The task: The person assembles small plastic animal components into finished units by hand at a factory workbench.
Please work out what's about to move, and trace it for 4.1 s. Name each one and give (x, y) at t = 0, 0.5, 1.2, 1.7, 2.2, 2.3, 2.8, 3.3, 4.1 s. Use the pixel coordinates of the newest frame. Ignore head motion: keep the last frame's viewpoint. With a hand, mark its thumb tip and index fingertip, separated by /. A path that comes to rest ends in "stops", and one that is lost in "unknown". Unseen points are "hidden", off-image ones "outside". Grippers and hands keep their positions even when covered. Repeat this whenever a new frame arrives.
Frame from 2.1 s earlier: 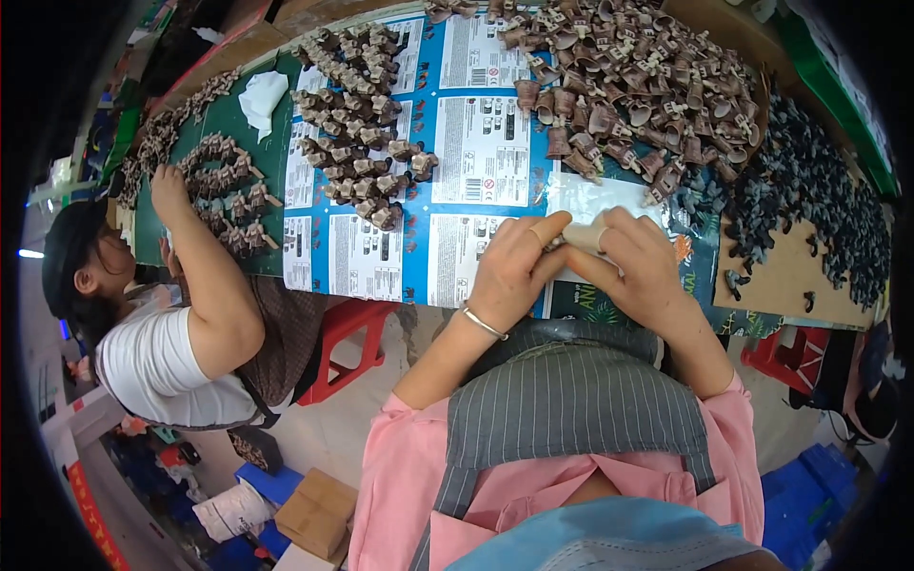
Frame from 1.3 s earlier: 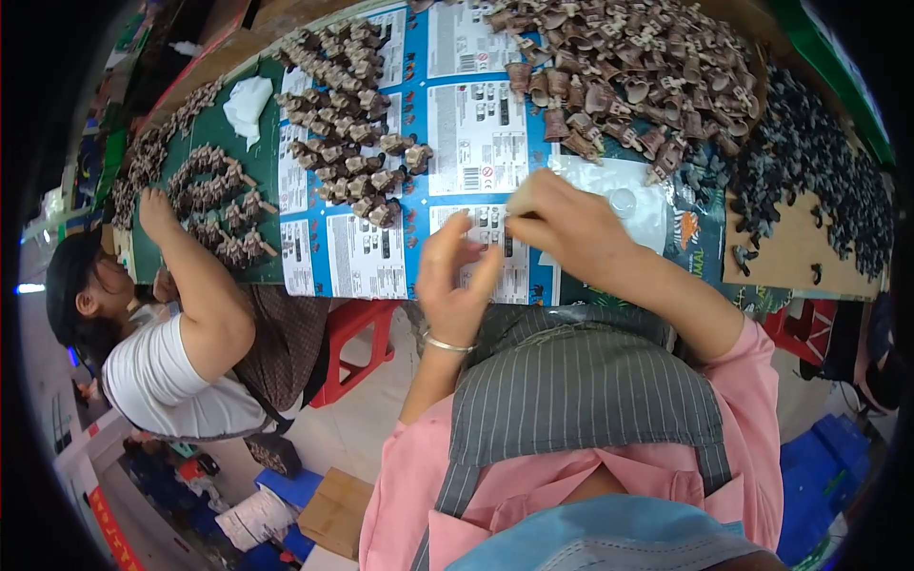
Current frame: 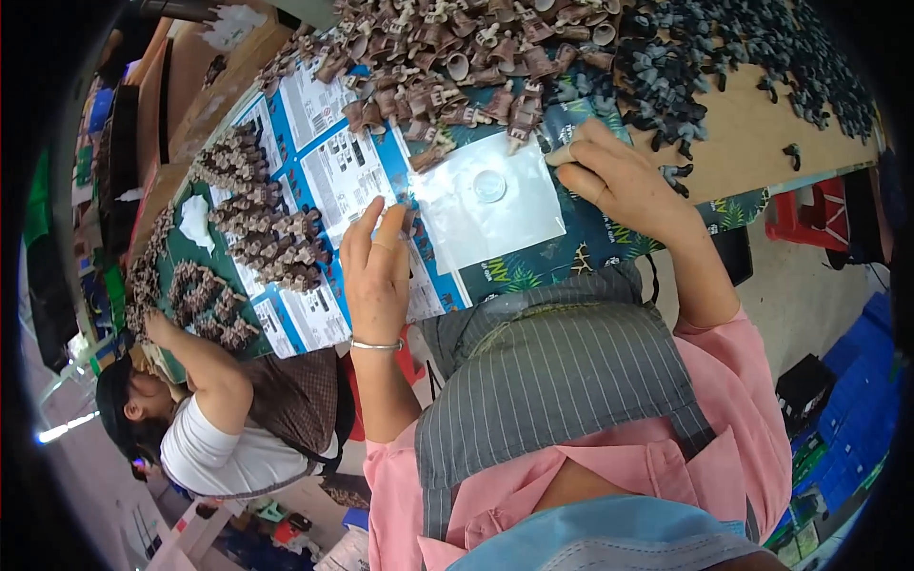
brown plastic toy body: (396, 217) (366, 225) (424, 233) (443, 224) (474, 215) (466, 220) (419, 240) (429, 242) (344, 181)
dark plastic toy legs: hidden (573, 159) (497, 177) (506, 177) (501, 208) (491, 212) (426, 229) hidden hidden
left hand: (398, 243)/(397, 209) (370, 241)/(347, 212) (428, 251)/(403, 220) (438, 233)/(425, 204) (460, 221)/(464, 189) (449, 226)/(452, 194) (433, 245)/(407, 218) (453, 248)/(431, 217) (402, 264)/(366, 244)
right hand: (565, 173)/(559, 158) (593, 178)/(605, 155) (504, 201)/(514, 187) (519, 196)/(523, 177) (511, 236)/(507, 210) (498, 245)/(495, 220) (465, 257)/(462, 254) (439, 255)/(425, 242) (349, 201)/(350, 186)

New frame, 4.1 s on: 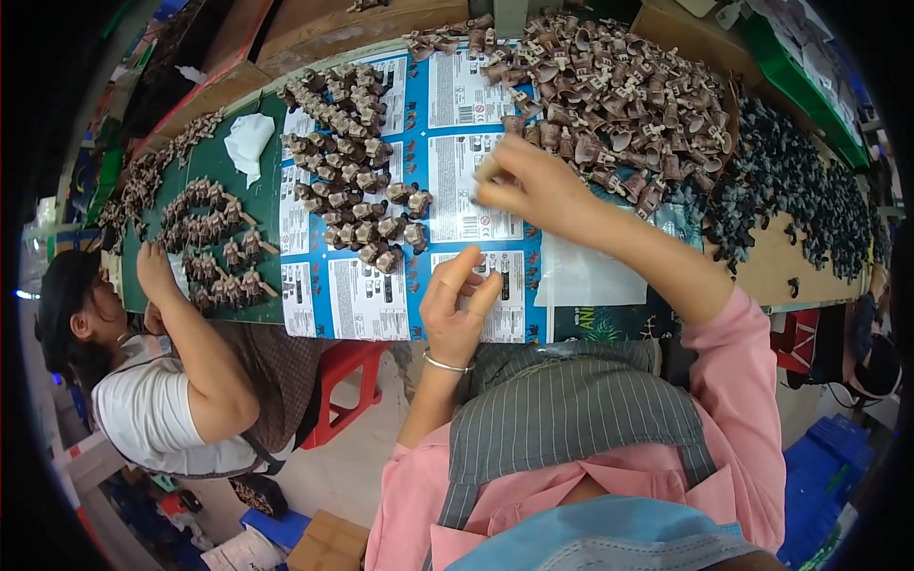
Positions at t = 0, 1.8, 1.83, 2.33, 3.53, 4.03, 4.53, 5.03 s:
brown plastic toy body: (487, 177) hidden hidden (408, 153) stops
brown plastic toy body: hidden (497, 188) (497, 190) (521, 231) (590, 251) (596, 257) (523, 259) (536, 262)
dark plastic toy legs: hidden (664, 254) (668, 256) (647, 249) (628, 240) (608, 257) (530, 250) hidden
left hand: (494, 279)/(473, 246) (501, 192)/(507, 163) (498, 191)/(501, 163) (501, 246)/(495, 209) (573, 266)/(573, 229) (578, 263)/(585, 238) (529, 264)/(516, 226) (548, 268)/(543, 239)
right hand: (485, 198)/(488, 185) (674, 266)/(678, 248) (678, 268)/(683, 250) (647, 270)/(661, 264) (631, 264)/(639, 250) (608, 283)/(625, 271) (544, 282)/(557, 278) (548, 267)/(544, 248)

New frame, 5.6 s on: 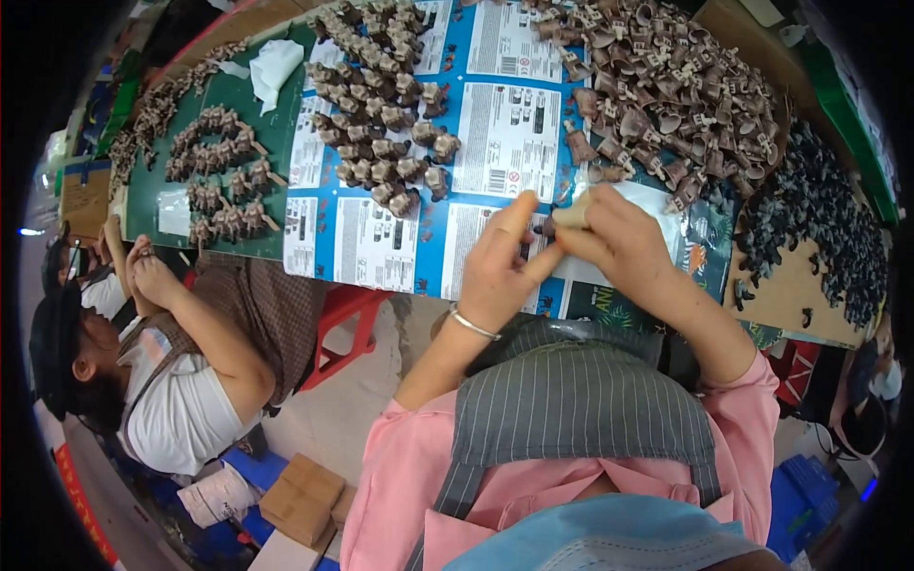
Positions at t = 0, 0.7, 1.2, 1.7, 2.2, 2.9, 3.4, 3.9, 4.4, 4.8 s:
brown plastic toy body: (546, 227) (448, 101) stops
brown plastic toy body: hidden hidden (560, 156) (561, 172) (527, 191) (539, 191) (535, 192) (551, 220) (580, 239) (600, 233)
dark plastic toy legs: hidden hidden hidden hidden (697, 227) (677, 250) (674, 262) (647, 228) (642, 227) (653, 227)
left hand: (552, 250)/(535, 198) (513, 234)/(507, 195) (537, 167)/(556, 139) (553, 191)/(561, 154) (519, 205)/(510, 166) (530, 205)/(527, 165) (527, 206)/(521, 165) (525, 219)/(538, 192) (563, 237)/(570, 209) (589, 237)/(591, 207)
right hand: (569, 237)/(562, 225) (570, 105)/(566, 82) (747, 270)/(755, 260) (724, 234)/(731, 223) (710, 258)/(711, 249) (687, 262)/(687, 247) (678, 282)/(693, 269) (648, 257)/(662, 246) (645, 252)/(660, 244) (654, 252)/(663, 235)

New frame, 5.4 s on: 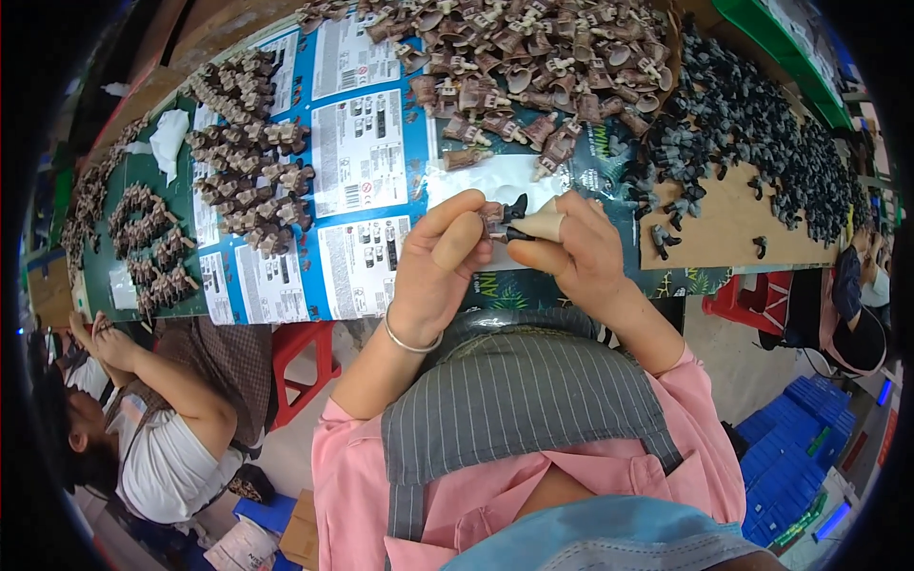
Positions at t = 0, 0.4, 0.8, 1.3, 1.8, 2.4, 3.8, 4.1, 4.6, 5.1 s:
brown plastic toy body: (488, 218) (409, 219) (426, 226) (433, 226) (423, 226) (347, 144) hidden hidden hidden (311, 141)
dark plastic toy legs: (513, 218) (428, 209) hidden hidden hidden (342, 161) hidden hidden hidden hidden
brown plastic toy body: hidden hidden hidden hidden hidden hidden (422, 188) (396, 209) (402, 225) (411, 225)
dark plastic toy legs: hidden hidden hidden hidden hidden hidden (574, 213) (593, 228) (596, 203) (588, 196)
left hand: (472, 223)/(478, 194) (418, 225)/(407, 195) (447, 236)/(437, 195) (451, 238)/(443, 200) (446, 238)/(433, 192) (405, 246)/(377, 210) (412, 198)/(399, 149) (386, 214)/(361, 165) (377, 220)/(366, 177) (386, 224)/(380, 177)
right hand: (511, 252)/(525, 229) (448, 243)/(449, 239) (445, 235)/(436, 216) (442, 235)/(430, 214) (438, 244)/(431, 219) (346, 166)/(348, 149) (617, 229)/(603, 213) (627, 236)/(636, 214) (619, 222)/(627, 201) (586, 226)/(604, 214)

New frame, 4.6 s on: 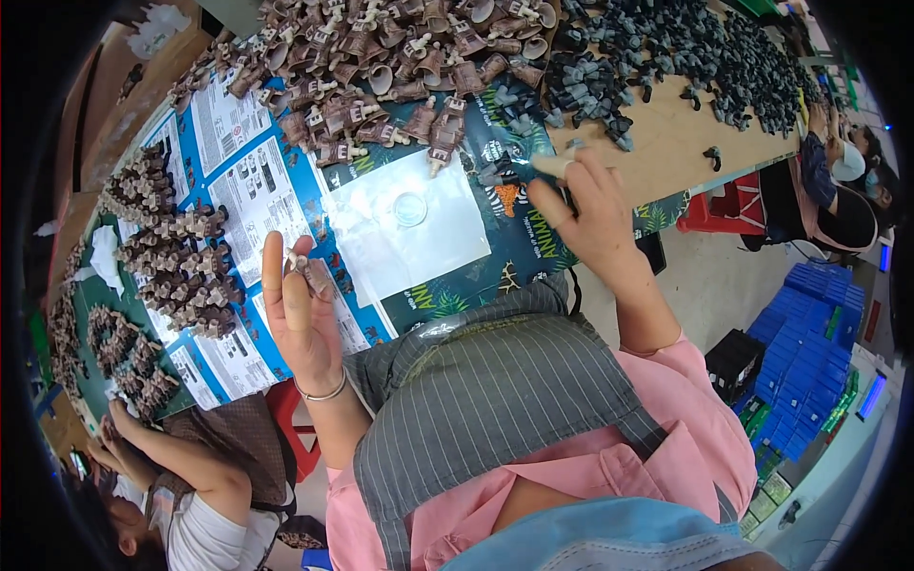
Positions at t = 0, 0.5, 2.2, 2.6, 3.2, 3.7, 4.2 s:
brown plastic toy body: (313, 274) (321, 273) (393, 237) (333, 262) (357, 265) (284, 233) (224, 224)
dark plastic toy legs: (507, 174) (496, 169) (416, 236) hidden hidden hidden hidden
left hand: (293, 275)/(271, 235) (300, 277)/(282, 232) (383, 251)/(374, 222) (353, 262)/(315, 230) (376, 263)/(353, 232) (322, 297)/(298, 279) (323, 275)/(312, 250)
right hand: (539, 185)/(540, 160) (503, 202)/(519, 183) (427, 271)/(438, 251) (382, 280)/(389, 268) (370, 271)/(344, 269) (292, 252)/(284, 236) (286, 278)/(252, 261)

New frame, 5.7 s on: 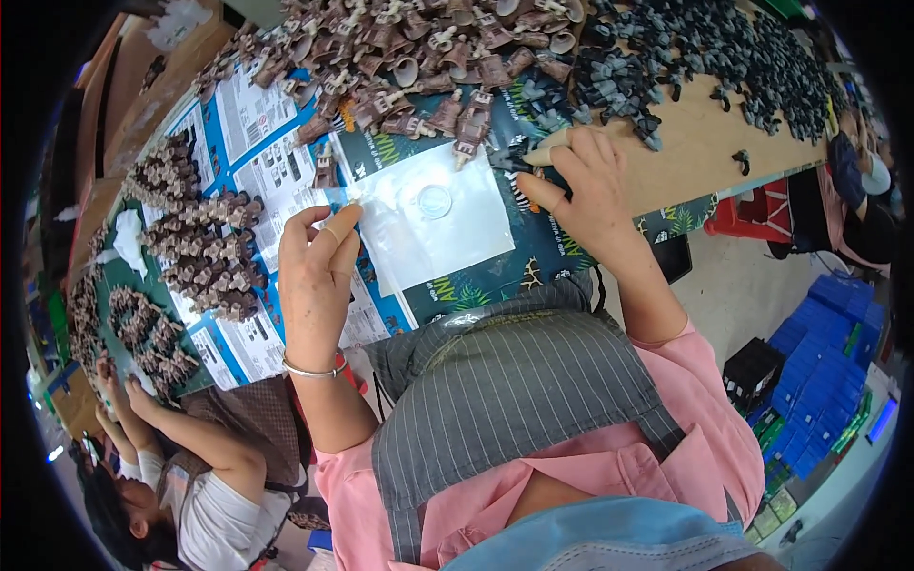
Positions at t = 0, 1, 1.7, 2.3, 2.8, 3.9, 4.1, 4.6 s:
brown plastic toy body: (340, 217) (337, 260) (407, 227) (392, 247) (355, 254) (240, 246) hidden hidden
dark plastic toy legs: (511, 157) (449, 191) (458, 191) (412, 238) hidden hidden hidden hidden
left hand: (353, 237)/(351, 207) (359, 257)/(329, 230) (389, 239)/(383, 207) (385, 266)/(365, 224) (374, 259)/(347, 230) (337, 282)/(325, 266) (341, 258)/(327, 241) (342, 176)/(325, 147)
right hand: (527, 182)/(544, 161) (468, 215)/(469, 201) (479, 221)/(475, 192) (433, 271)/(421, 247) (379, 265)/(374, 255) (257, 245)/(254, 233) (285, 255)/(258, 236) (578, 200)/(574, 176)

